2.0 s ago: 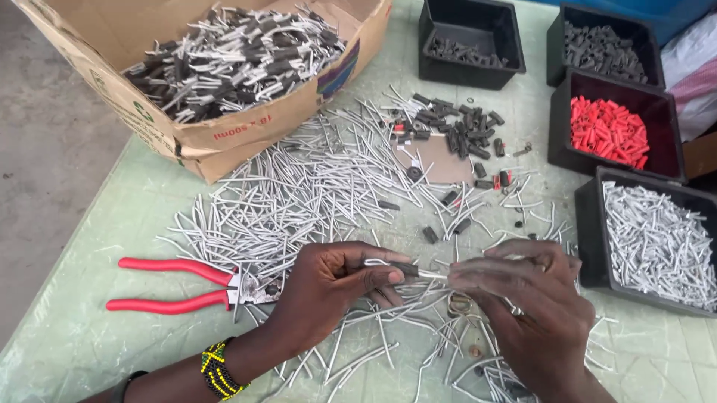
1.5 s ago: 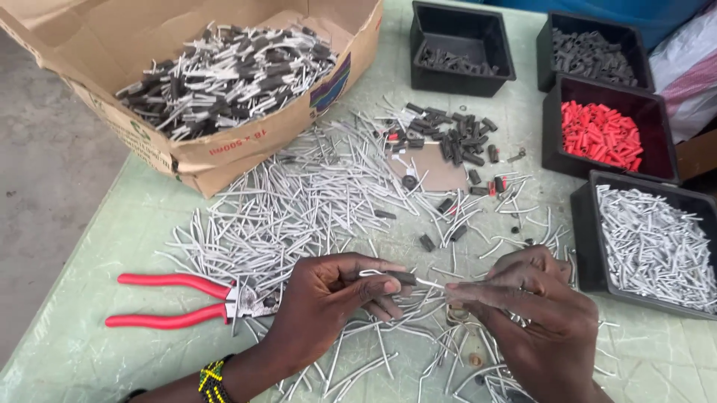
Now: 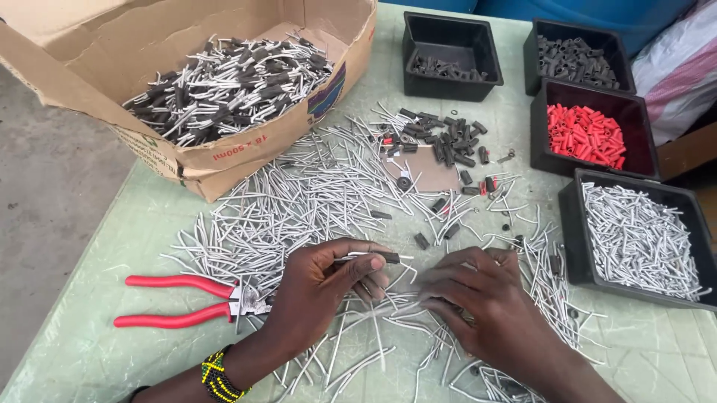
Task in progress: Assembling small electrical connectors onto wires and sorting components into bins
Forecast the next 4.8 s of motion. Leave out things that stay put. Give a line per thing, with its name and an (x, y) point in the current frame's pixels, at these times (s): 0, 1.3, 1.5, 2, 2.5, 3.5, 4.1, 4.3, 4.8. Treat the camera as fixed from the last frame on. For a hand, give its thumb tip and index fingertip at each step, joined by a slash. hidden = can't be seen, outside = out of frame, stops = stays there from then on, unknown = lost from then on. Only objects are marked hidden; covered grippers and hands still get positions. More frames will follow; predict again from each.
black connector sleeve: (384, 257) (382, 249) (382, 246) (386, 254) (387, 265) (396, 284) hidden hidden hidden
short white wire: hidden (430, 256) (432, 254) (427, 263) (416, 274) (414, 292) hidden hidden hidden
left hand: (377, 260)/(389, 253) (371, 246)/(386, 258) (370, 244)/(388, 253) (379, 259)/(388, 262) (386, 275)/(389, 270) (383, 295)/(396, 280) (302, 95)/(326, 49) (361, 153)/(386, 147) (436, 156)/(440, 144)
right hand: (422, 306)/(419, 298) (470, 272)/(470, 269) (472, 270)/(473, 265) (460, 280)/(456, 275) (438, 296)/(436, 293) (427, 302)/(414, 274) (413, 347)/(400, 301) (396, 355)/(369, 324) (393, 336)/(389, 314)

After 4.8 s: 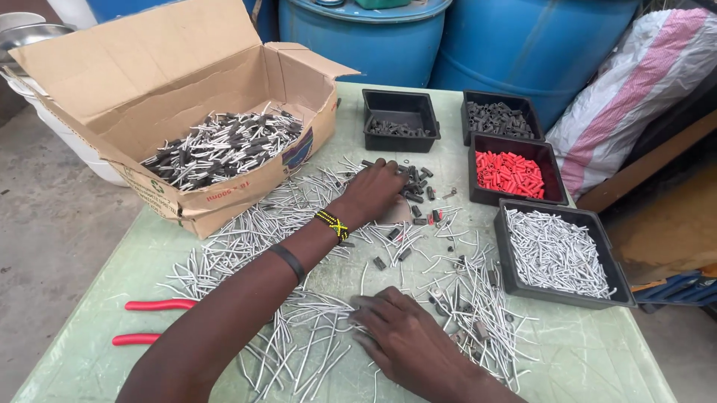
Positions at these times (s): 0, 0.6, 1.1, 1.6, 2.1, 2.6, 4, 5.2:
black connector sleeve: hidden (349, 224) (324, 262) (328, 269) (340, 281) (348, 294) (346, 286) (354, 295)
short white wire: hidden (369, 293) (376, 270) (366, 276) (368, 281) (365, 296) (340, 285) (341, 294)
short white wire: hidden hidden hidden hidden hidden hidden (408, 274) (368, 287)
left hand: (395, 195)/(397, 185) (367, 233)/(366, 222) (332, 272)/(329, 259) (336, 275)/(338, 265) (339, 283)/(348, 277) (349, 301)/(354, 290) (343, 286)/(351, 282) (349, 295)/(357, 291)
right hand: (355, 335)/(351, 316) (384, 298)/(376, 284) (409, 272)/(402, 267) (410, 268)/(403, 260) (389, 288)/(385, 274) (384, 308)/(375, 291) (416, 277)/(399, 276) (368, 300)/(376, 283)

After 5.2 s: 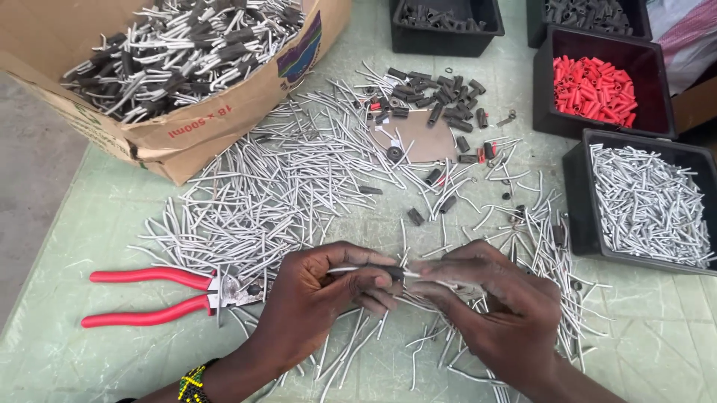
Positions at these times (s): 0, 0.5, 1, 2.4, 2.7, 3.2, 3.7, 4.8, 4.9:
left hand: (381, 275)/(390, 264) (384, 272)/(389, 262) (391, 293)/(391, 269) (389, 289)/(389, 268) (385, 280)/(383, 262) (386, 289)/(383, 270) (388, 282)/(389, 274) (380, 122)/(395, 126) (381, 116)/(391, 122)
right hand: (413, 291)/(427, 271) (442, 273)/(445, 263) (434, 285)/(421, 278) (440, 279)/(446, 263) (438, 285)/(438, 262) (424, 293)/(423, 286) (421, 295)/(422, 288) (479, 328)/(487, 243) (488, 321)/(486, 252)

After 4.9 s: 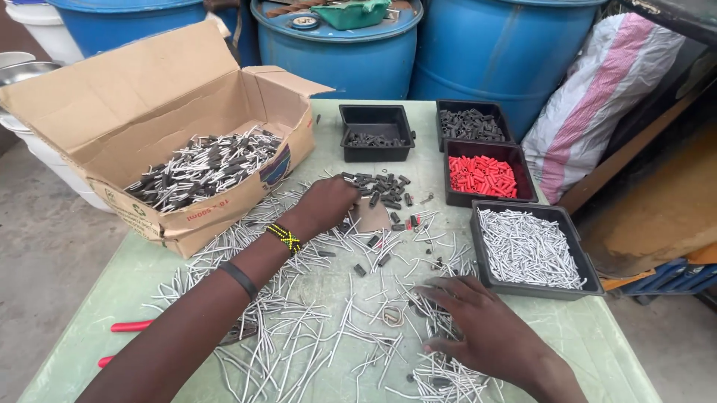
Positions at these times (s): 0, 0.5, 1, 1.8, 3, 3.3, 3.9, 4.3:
black connector sleeve: hidden (357, 207) (329, 291) (331, 311) (329, 294) (329, 287) (331, 286) (339, 298)
short white wire: hidden hidden hidden hidden (400, 249) (384, 260) (355, 284) (356, 299)
left hand: (342, 203)/(349, 206) (357, 215)/(368, 212) (338, 300)/(338, 290) (338, 315)/(339, 307) (338, 299)/(337, 288) (332, 288)/(330, 276) (330, 288)/(332, 279) (340, 302)/(343, 293)
right hand: (424, 346)/(416, 289) (423, 294)/(422, 278) (402, 281)/(398, 264) (415, 315)/(424, 296) (403, 262)/(404, 253) (394, 269)/(386, 263) (365, 291)/(363, 282) (357, 311)/(357, 297)

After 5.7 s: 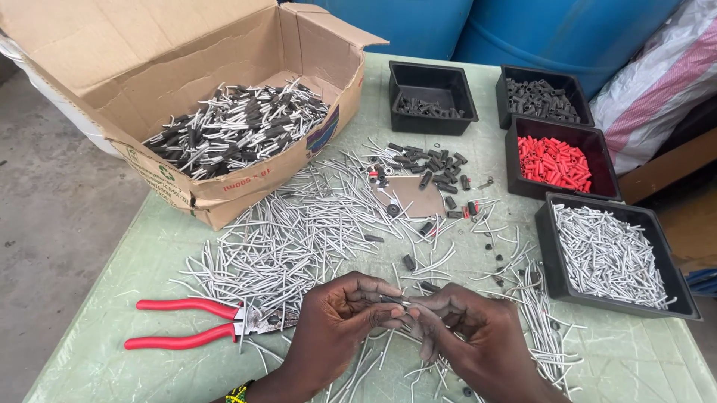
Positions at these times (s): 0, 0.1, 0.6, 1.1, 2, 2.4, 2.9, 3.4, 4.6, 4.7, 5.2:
black connector sleeve: (390, 300) (388, 299) (388, 296) (382, 292) (385, 295) (383, 292) (379, 288) (389, 291) (394, 291) (395, 290) (391, 280)
short white wire: (406, 303) (405, 303) (405, 302) (405, 301) (396, 298) (380, 292) (375, 289) (383, 289) (377, 290) (377, 289) (371, 279)
left hand: (397, 308)/(396, 293) (397, 308)/(396, 292) (399, 310)/(395, 293) (390, 301)/(391, 288) (392, 304)/(394, 290) (389, 298)/(392, 287) (387, 296)/(388, 283) (386, 293)/(399, 285) (390, 295)/(401, 285) (391, 295)/(401, 287) (388, 285)/(399, 276)
right hand: (416, 316)/(411, 314) (415, 320)/(409, 305) (465, 334)/(402, 292) (423, 313)/(427, 301) (419, 314)/(412, 297) (422, 311)/(416, 299) (431, 301)/(430, 291) (418, 307)/(406, 296) (491, 276)/(483, 271) (494, 277)/(481, 271) (453, 280)/(452, 266)

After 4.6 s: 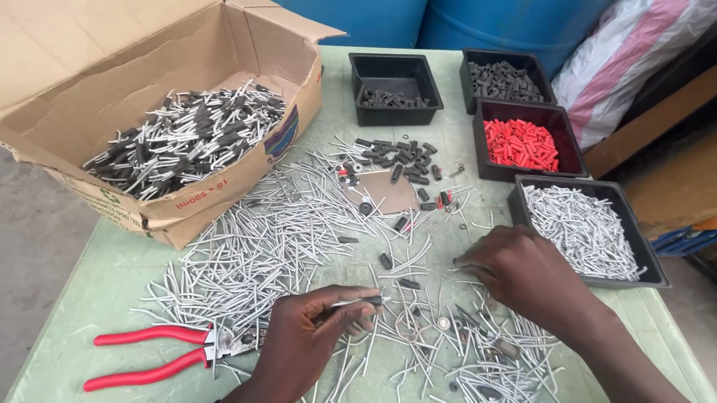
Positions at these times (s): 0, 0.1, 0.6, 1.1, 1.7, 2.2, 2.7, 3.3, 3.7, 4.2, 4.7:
black connector sleeve: (371, 300) (371, 299) (366, 290) (375, 305) (379, 313) (379, 311) (384, 319) (377, 315) (380, 307) (379, 313) (366, 301)
short white wire: (353, 301) (353, 300) (345, 292) (353, 304) (359, 312) (353, 314) (361, 318) (351, 314) (364, 307) (368, 315) (374, 300)
short white wire: hidden hidden (419, 273) (395, 306) (395, 312) (425, 305) (418, 322) (405, 310) (400, 315) (402, 313) (403, 305)
left hand: (366, 305)/(378, 293) (367, 306)/(378, 294) (363, 296)/(374, 285) (371, 309)/(381, 297) (371, 314)/(382, 305) (376, 318)/(382, 303) (375, 321)/(386, 309) (378, 327)/(385, 307) (362, 312)/(382, 297) (371, 326)/(392, 304) (357, 305)/(376, 297)
right hand: (469, 271)/(462, 266) (473, 271)/(459, 266) (429, 284)/(427, 269) (408, 309)/(402, 300) (407, 319)/(404, 307) (420, 315)/(416, 299) (414, 330)/(408, 319) (416, 315)/(416, 312) (410, 327)/(403, 297) (402, 326)/(389, 284) (407, 324)/(391, 271)

